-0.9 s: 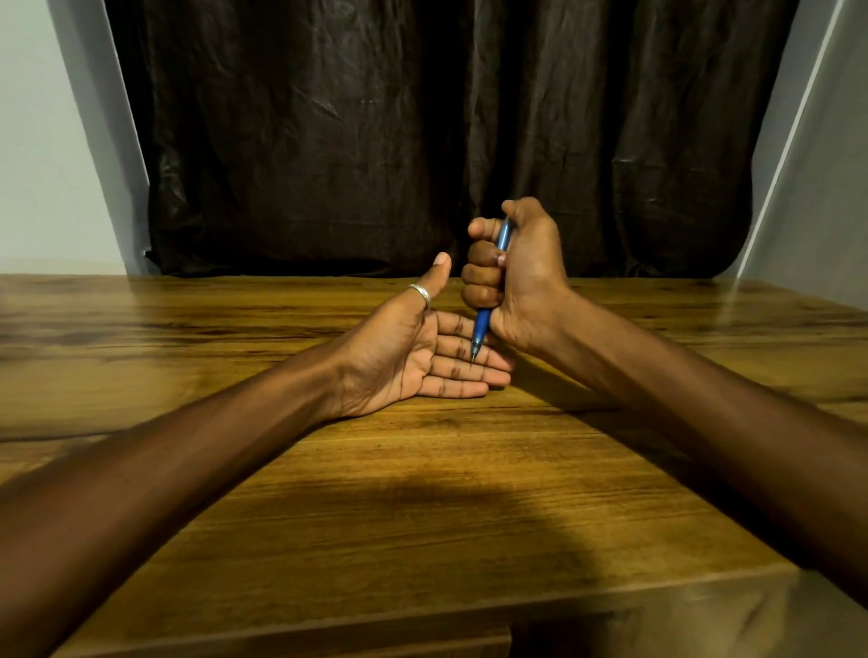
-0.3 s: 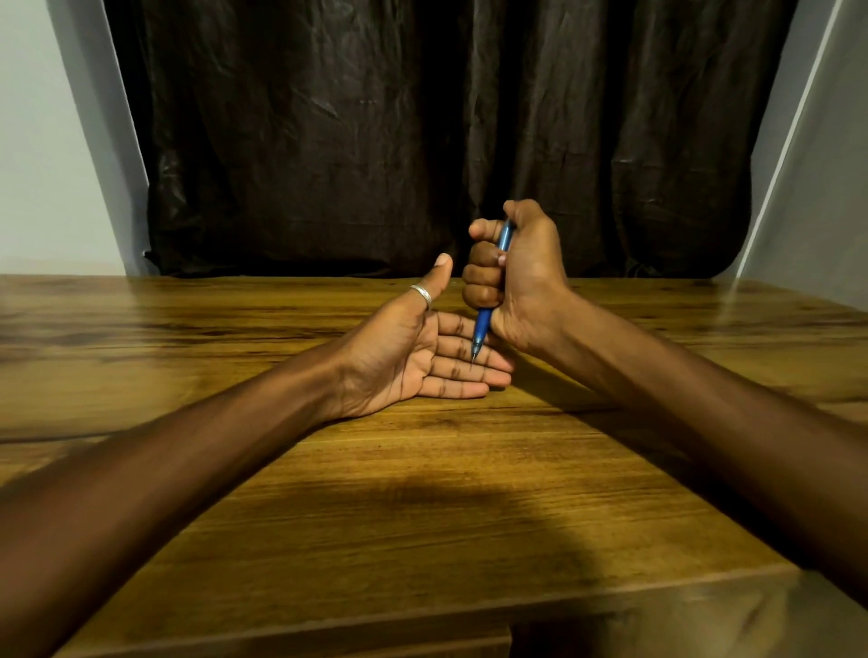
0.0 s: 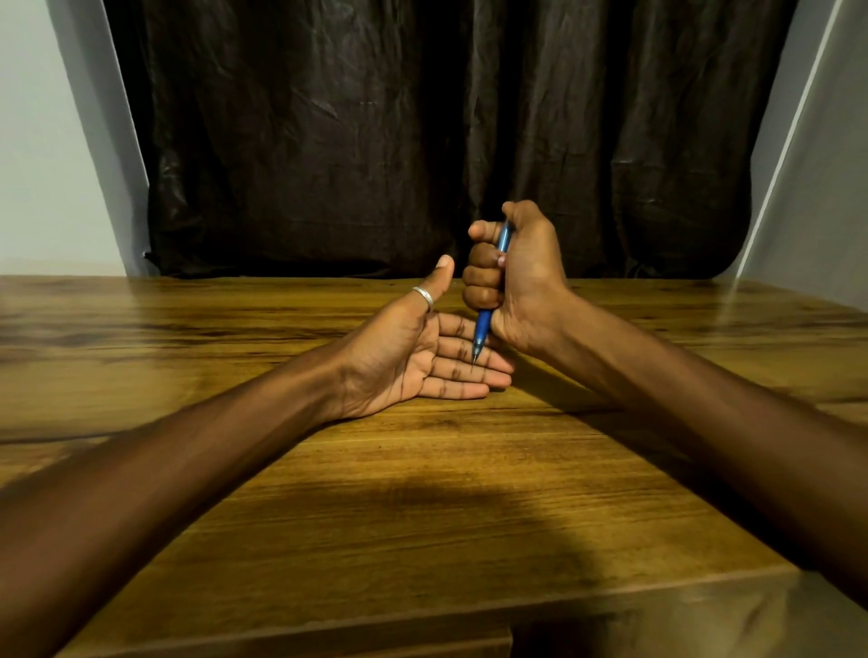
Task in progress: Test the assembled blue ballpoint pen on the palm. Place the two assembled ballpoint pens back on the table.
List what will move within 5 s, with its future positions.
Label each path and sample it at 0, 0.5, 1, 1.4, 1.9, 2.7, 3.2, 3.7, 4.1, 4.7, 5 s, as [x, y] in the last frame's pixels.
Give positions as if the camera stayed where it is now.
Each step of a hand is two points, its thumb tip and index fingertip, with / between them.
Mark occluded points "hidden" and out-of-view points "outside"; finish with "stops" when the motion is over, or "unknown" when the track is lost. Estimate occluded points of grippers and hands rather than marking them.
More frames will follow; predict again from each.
blue pen: [492, 288] [493, 289] [495, 288] [497, 287] [500, 287] [498, 293] [482, 287] [445, 277] [454, 274] [473, 355] [469, 361]
left hand: [448, 259]/[497, 347] [452, 262]/[498, 346] [463, 271]/[501, 349] [494, 389]/[507, 350] [479, 396]/[505, 343] [487, 381]/[504, 354] [484, 318]/[488, 333] [436, 308]/[444, 308] [426, 299]/[425, 316] [401, 337]/[405, 342] [417, 345]/[418, 350]
right hand: [506, 213]/[473, 236] [505, 214]/[474, 234] [502, 213]/[472, 237] [505, 215]/[477, 237] [506, 220]/[483, 235] [505, 225]/[480, 240] [498, 219]/[471, 242] [446, 256]/[441, 250] [452, 257]/[452, 239] [454, 342]/[465, 350] [452, 350]/[462, 360]

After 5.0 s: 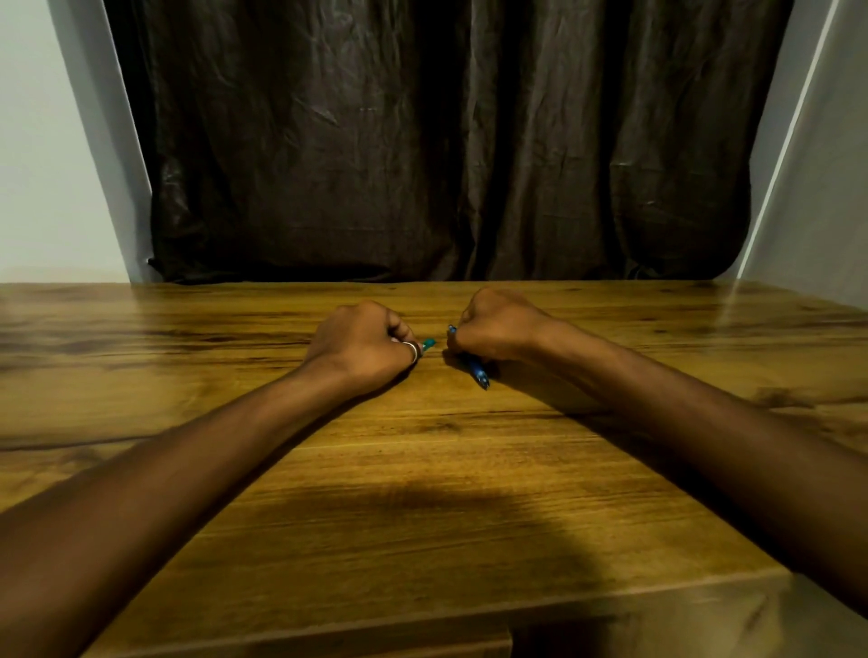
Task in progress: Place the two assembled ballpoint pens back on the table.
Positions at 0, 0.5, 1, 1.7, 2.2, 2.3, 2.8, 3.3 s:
small green and white pen-like tube: [418, 351] [427, 356] stops
left hand: [416, 343]/[418, 348] [436, 346]/[425, 354] [424, 344]/[435, 336] [437, 343]/[444, 334] [437, 341]/[442, 334] [434, 336]/[440, 334] [429, 366]/[406, 345] [436, 392]/[403, 346]
right hand: [451, 348]/[461, 358] [449, 352]/[453, 355] [446, 350]/[450, 358] [447, 346]/[454, 356] [446, 348]/[453, 356] [445, 343]/[455, 355] [434, 346]/[468, 368] [436, 376]/[465, 339]

